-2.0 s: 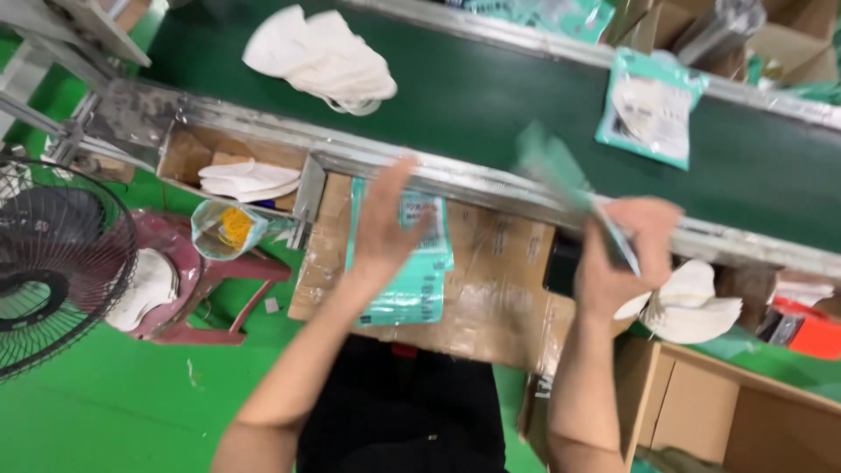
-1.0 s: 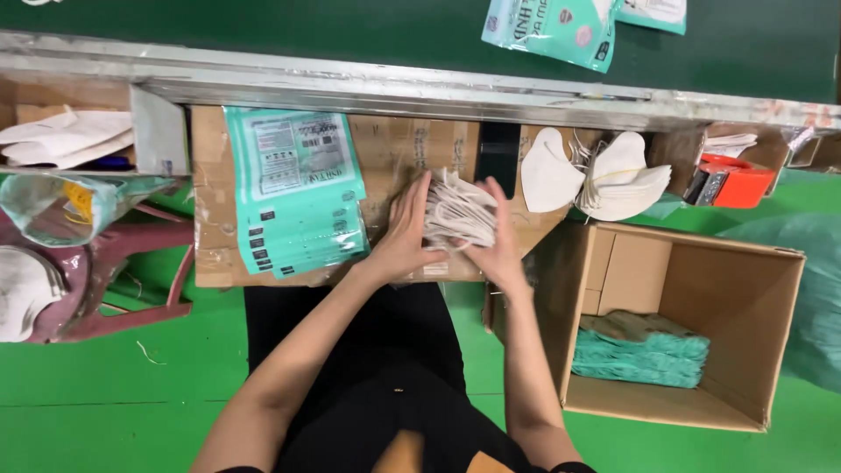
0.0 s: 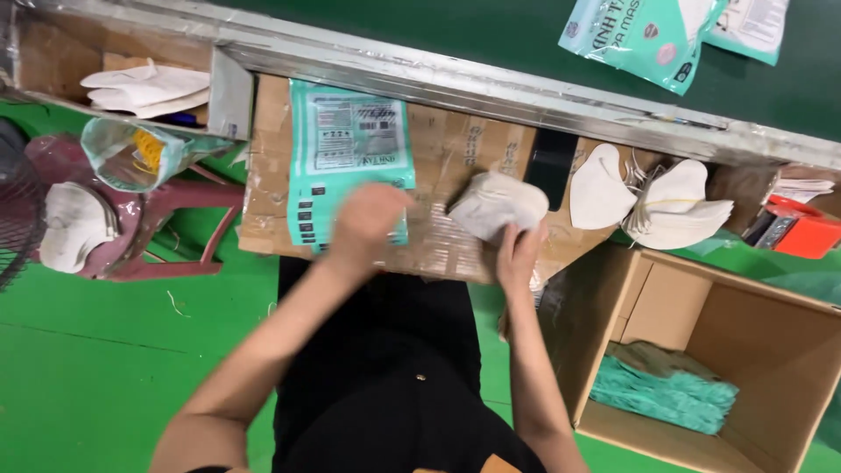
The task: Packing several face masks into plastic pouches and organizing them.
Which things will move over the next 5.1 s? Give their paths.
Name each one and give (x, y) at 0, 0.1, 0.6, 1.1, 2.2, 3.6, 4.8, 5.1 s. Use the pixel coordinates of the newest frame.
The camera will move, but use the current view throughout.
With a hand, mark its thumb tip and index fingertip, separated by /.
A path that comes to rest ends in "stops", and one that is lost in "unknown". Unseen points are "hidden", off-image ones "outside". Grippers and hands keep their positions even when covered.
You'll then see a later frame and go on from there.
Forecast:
stack of white face masks: (499, 206) (507, 204) (416, 191) (419, 220) (451, 172) (450, 264) hidden hidden
teal plastic mask pouch: (352, 134) (352, 134) (361, 125) (371, 137) (446, 156) (447, 245) outside outside
fanned stack of empty teal pouches: (348, 171) (348, 171) (348, 171) (348, 171) (348, 171) (348, 171) (371, 180) (368, 175)
teal plastic mask pouch: hidden hidden hidden hidden (374, 153) (374, 153) (372, 132) (364, 127)
left hand: (423, 230)/(413, 207) (368, 184)/(368, 178) (385, 177)/(391, 169) (387, 163)/(383, 162) (480, 306)/(470, 303) (422, 226)/(422, 218) (307, 169)/(326, 165) (299, 145)/(306, 146)
right hand: (516, 224)/(523, 212) (522, 214)/(535, 200) (445, 176)/(439, 158) (436, 200)/(446, 190) (474, 215)/(470, 209) (482, 228)/(483, 226) (435, 155)/(449, 124) (410, 153)/(431, 123)

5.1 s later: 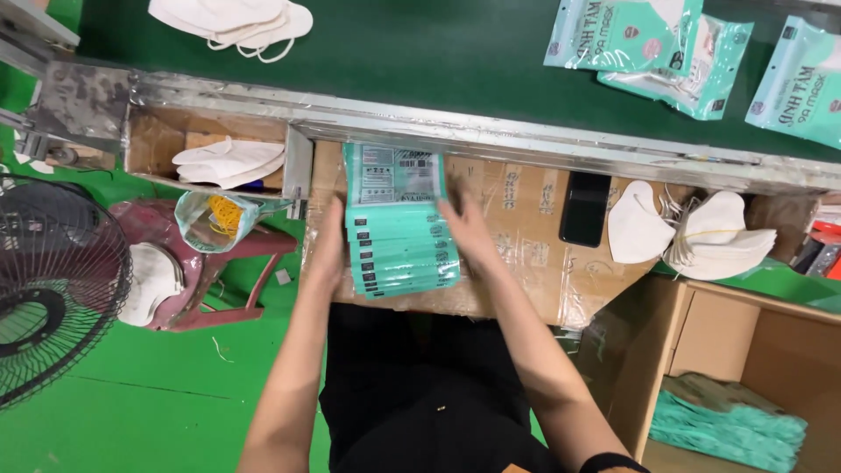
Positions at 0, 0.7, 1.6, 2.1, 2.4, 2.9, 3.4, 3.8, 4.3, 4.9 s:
fanned stack of empty teal pouches: (399, 219) (402, 218) (422, 223) (422, 220) (418, 217) (412, 209) (381, 223) stops
stack of white face masks: (233, 21) (233, 21) (233, 21) (233, 21) (233, 21) (233, 21) (233, 21) outside (561, 253) (535, 264)
teal plastic mask pouch: (394, 177) (395, 176) (415, 182) (417, 177) (412, 174) (409, 165) (384, 174) stops
left hand: (336, 197)/(342, 196) (347, 179)/(331, 164) (335, 209)/(353, 199) (347, 211)/(356, 201) (348, 213)/(352, 201) (343, 219)/(356, 207) (341, 200)/(320, 162) (399, 25)/outside (523, 280)/(504, 189) (515, 281)/(513, 216)
right hand: (437, 197)/(454, 168) (451, 166)/(451, 151) (481, 180)/(460, 172) (485, 195)/(466, 182) (469, 196)/(456, 180) (467, 198)/(452, 177) (509, 216)/(481, 199) (514, 223)/(502, 208) (551, 254)/(567, 226) (512, 288)/(570, 235)

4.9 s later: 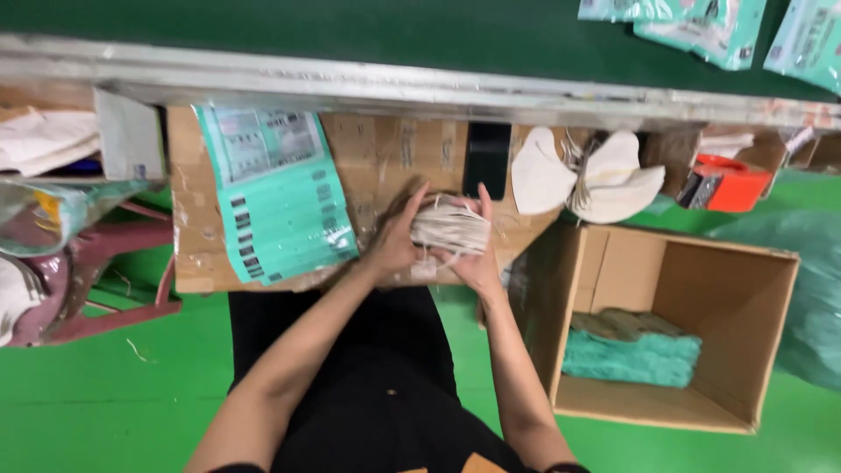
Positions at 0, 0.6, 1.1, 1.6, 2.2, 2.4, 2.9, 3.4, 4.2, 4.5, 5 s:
stack of white face masks: (451, 227) (440, 193) (311, 198) (338, 235) (352, 197) (367, 157) (403, 228) (443, 307) hidden hidden hidden
teal plastic mask pouch: (263, 147) (263, 147) (233, 154) (273, 163) (261, 117) (355, 145) (446, 280) (467, 302) (476, 311) (471, 327) (488, 318)
left hand: (435, 247)/(423, 179) (280, 182)/(276, 176) (289, 184)/(286, 161) (324, 233)/(320, 234) (321, 200)/(315, 183) (398, 243)/(401, 241) (423, 272)/(429, 250) (356, 244)/(350, 244) (404, 265)/(409, 267) (425, 288)/(427, 288) (397, 262)/(402, 261)
right hand: (431, 256)/(481, 192) (462, 200)/(469, 183) (329, 174)/(337, 155) (353, 204)/(365, 183) (373, 227)/(367, 214) (404, 209)/(399, 205) (422, 276)/(431, 260) (490, 246)/(492, 246) (461, 285)/(479, 281) (446, 297)/(459, 291) (468, 313)/(484, 310)

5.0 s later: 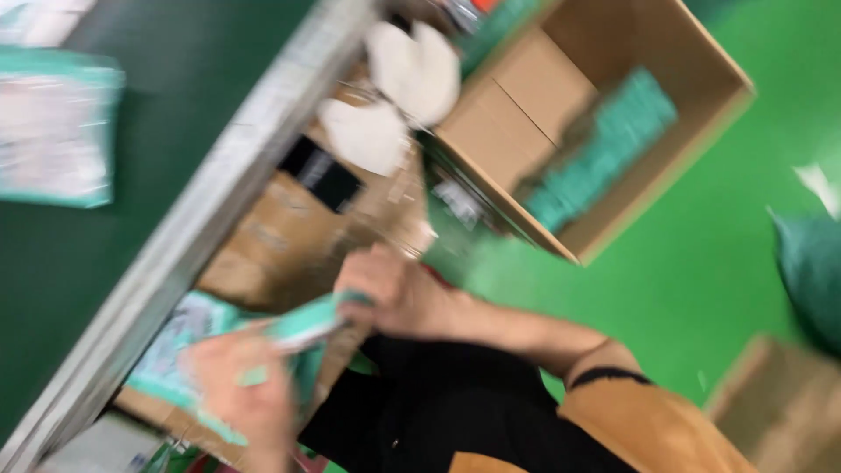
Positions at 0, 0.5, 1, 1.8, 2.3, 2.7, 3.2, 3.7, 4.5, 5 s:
teal plastic mask pouch: (302, 328) (253, 68) stops
bundle of empty teal pouches: hidden hidden (593, 183) (602, 137) (531, 106) (500, 75) stops
bundle of empty teal pouches: hidden hidden hidden hidden hidden hidden (576, 179) (569, 169) (550, 156) (514, 119)
left hand: (269, 340)/(264, 339) (120, 308)/(102, 312) (218, 286)/(170, 265) (240, 271)/(177, 255) (248, 272)/(178, 259) (242, 276)/(172, 260) (231, 286)/(164, 267) (271, 325)/(220, 304) (297, 325)/(262, 304) (300, 333)/(263, 311)
right hand: (343, 313)/(350, 298) (587, 192)/(590, 188) (594, 166)/(615, 162) (584, 149)/(619, 143) (512, 118)/(557, 97) (536, 136)/(539, 118) (574, 213)/(560, 197) (557, 186)/(550, 166) (554, 162)/(543, 153) (513, 126)/(516, 96)

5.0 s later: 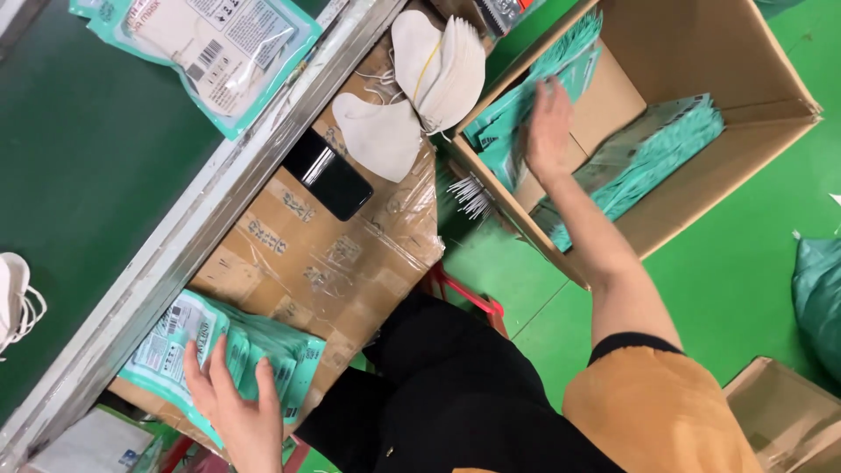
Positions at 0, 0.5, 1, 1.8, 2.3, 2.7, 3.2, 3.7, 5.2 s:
bundle of empty teal pouches: (528, 116) (544, 105) (550, 90) (518, 102) (532, 93) (524, 90) (521, 94) (511, 113) (511, 113)
stack of white face masks: (16, 300) (16, 300) (16, 300) outside (93, 333) (288, 307) (331, 301) (343, 306) (318, 250)
left hand: (266, 362)/(224, 339) (275, 363)/(235, 338) (254, 354)/(211, 333) outside unknown
right hand: (526, 123)/(534, 88) (543, 125)/(520, 147) (530, 118)/(524, 124) (520, 85)/(514, 85) (527, 114)/(556, 110) (526, 100)/(543, 84) (519, 139)/(512, 104) (387, 306)/(354, 253) (324, 255)/(309, 238)

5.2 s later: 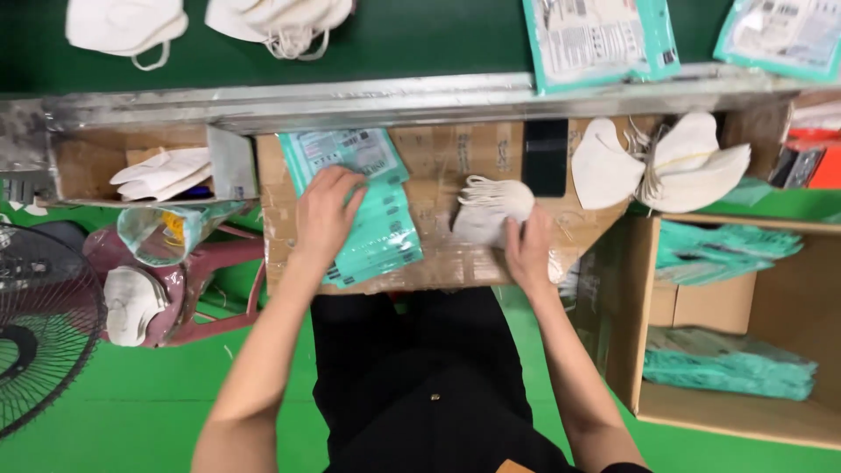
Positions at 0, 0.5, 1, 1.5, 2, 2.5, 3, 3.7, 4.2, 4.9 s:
stack of white face masks: (491, 210) (402, 201) (430, 233) (452, 211) (429, 177) (479, 179) (492, 243) (452, 271) hidden hidden
teal plastic mask pouch: (344, 158) (350, 153) (407, 159) (388, 151) (410, 182) (473, 175) (481, 244) (454, 260) (492, 151) outside
stack of white face masks: hidden hidden hidden hidden hidden hidden hidden (129, 46) (129, 46) (419, 86)
left hand: (362, 187)/(364, 181) (386, 191)/(382, 167) (396, 216)/(394, 210) (423, 223)/(413, 205) (444, 244)/(434, 212) (478, 288)/(474, 266) (449, 249)/(450, 236) (415, 251)/(412, 248) (392, 218)/(350, 170) (452, 93)/(472, 71)
right hand: (512, 220)/(517, 199) (416, 179)/(421, 166) (437, 209)/(452, 192) (474, 209)/(500, 180) (482, 234)/(474, 221) (501, 239)/(500, 233) (510, 254)/(529, 237) (484, 234)/(489, 232) (492, 160)/(506, 154) (516, 146)/(536, 91)

